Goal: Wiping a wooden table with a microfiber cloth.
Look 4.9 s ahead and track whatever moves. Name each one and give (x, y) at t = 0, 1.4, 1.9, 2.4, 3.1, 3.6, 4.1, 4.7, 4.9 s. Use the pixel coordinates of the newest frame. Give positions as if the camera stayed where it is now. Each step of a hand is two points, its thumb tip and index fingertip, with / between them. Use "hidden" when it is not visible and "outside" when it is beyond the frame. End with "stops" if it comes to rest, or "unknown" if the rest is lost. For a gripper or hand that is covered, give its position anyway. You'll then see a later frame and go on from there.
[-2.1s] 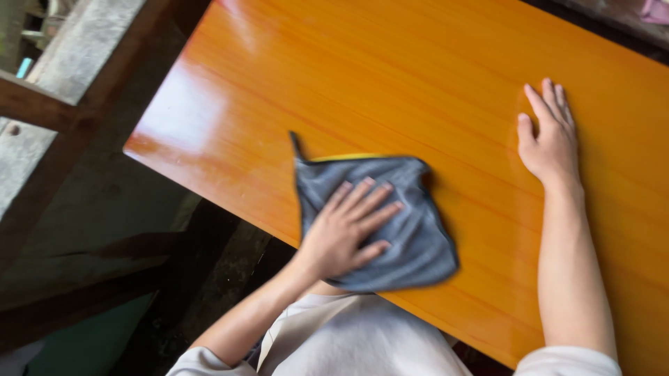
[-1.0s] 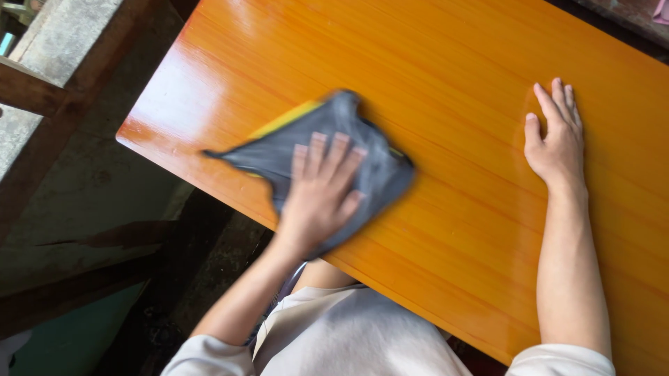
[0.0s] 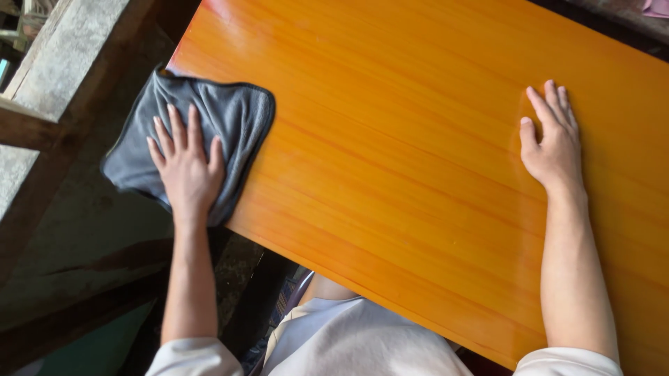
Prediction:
gray microfiber cloth with yellow underside: (190, 142) (419, 132) (440, 198) (447, 196) (393, 90) (458, 203) (419, 117) (311, 43) (377, 88)
left hand: (219, 137)/(193, 107) (436, 154)/(455, 112) (445, 237)/(487, 204) (449, 229)/(489, 207) (420, 116)/(433, 71) (453, 246)/(494, 231) (436, 135)/(455, 94) (338, 50)/(327, 7) (398, 122)/(417, 80)
right hand: (524, 120)/(529, 89) (525, 128)/(534, 95) (526, 130)/(533, 97) (525, 132)/(533, 99) (528, 132)/(531, 101) (536, 136)/(532, 105) stops

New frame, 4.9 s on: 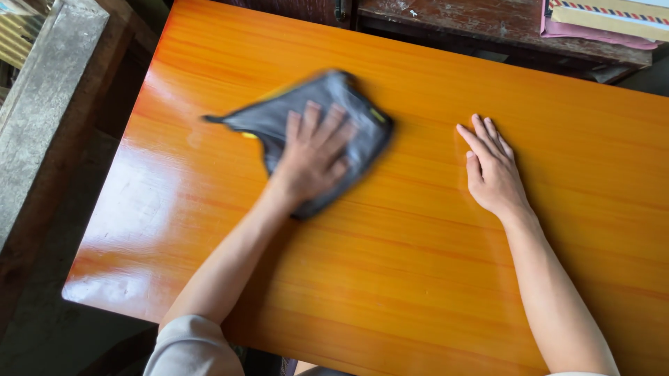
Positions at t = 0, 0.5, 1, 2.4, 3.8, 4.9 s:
gray microfiber cloth with yellow underside: (319, 138) (366, 230) (162, 153) (169, 84) (372, 203) (388, 185)
left hand: (347, 164)/(353, 124) (370, 261)/(395, 227) (177, 156)/(160, 124) (178, 80)/(165, 39) (389, 230)/(407, 187) (323, 150)/(324, 112)
right hand: (471, 153)/(460, 126) (469, 152)/(459, 126) (467, 150)/(456, 125) (458, 154)/(450, 129) (456, 153)/(452, 129) (362, 179)/(356, 145)

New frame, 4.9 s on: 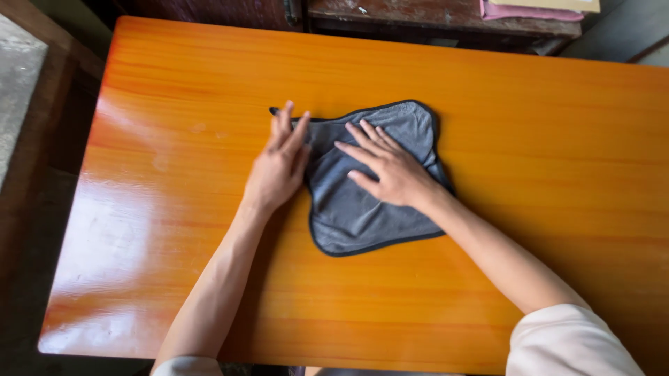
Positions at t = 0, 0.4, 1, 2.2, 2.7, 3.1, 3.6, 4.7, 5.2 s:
gray microfiber cloth with yellow underside: (374, 178) (379, 92) (459, 84) (552, 128) (419, 241) (525, 166) (411, 222) (380, 225) (428, 165)
left hand: (307, 153)/(303, 115) (287, 131)/(268, 100) (281, 133)/(270, 100) (284, 127)/(277, 96) (327, 117)/(328, 86) (333, 119)/(336, 89) (333, 117)/(335, 86) (326, 116)/(336, 93) (331, 118)/(337, 93)
right hand: (349, 175)/(338, 143) (332, 97)/(348, 48) (432, 53)/(448, 30) (519, 110)/(533, 82) (387, 280)/(372, 241) (493, 157)/(504, 123) (378, 263)/(356, 216) (346, 272)/(321, 230) (395, 179)/(381, 147)

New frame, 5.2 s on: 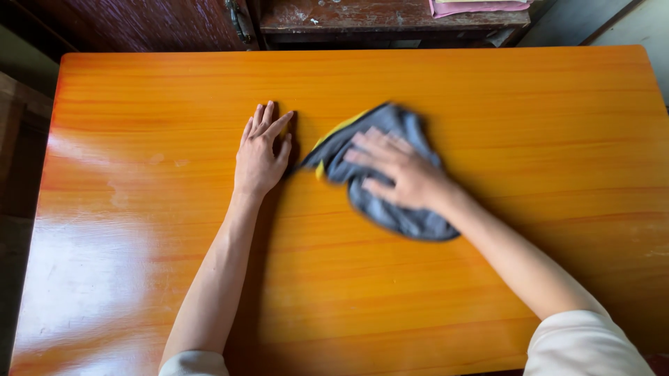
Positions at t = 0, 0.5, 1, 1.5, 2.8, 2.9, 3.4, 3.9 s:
gray microfiber cloth with yellow underside: (389, 172) (335, 258) (331, 257) (352, 241) (359, 233) (352, 294) (376, 202) (330, 122)
left hand: (287, 137)/(290, 111) (285, 133)/(279, 108) (288, 134)/(282, 110) (286, 136)/(284, 110) (289, 139)/(283, 111) (288, 139)/(284, 110) (288, 135)/(278, 100) (289, 136)/(278, 104)
right hand: (359, 190)/(341, 161) (325, 301)/(282, 288) (315, 289)/(282, 277) (332, 281)/(298, 261) (341, 271)/(310, 244) (353, 339)/(307, 322) (356, 224)/(332, 201) (303, 131)/(298, 105)

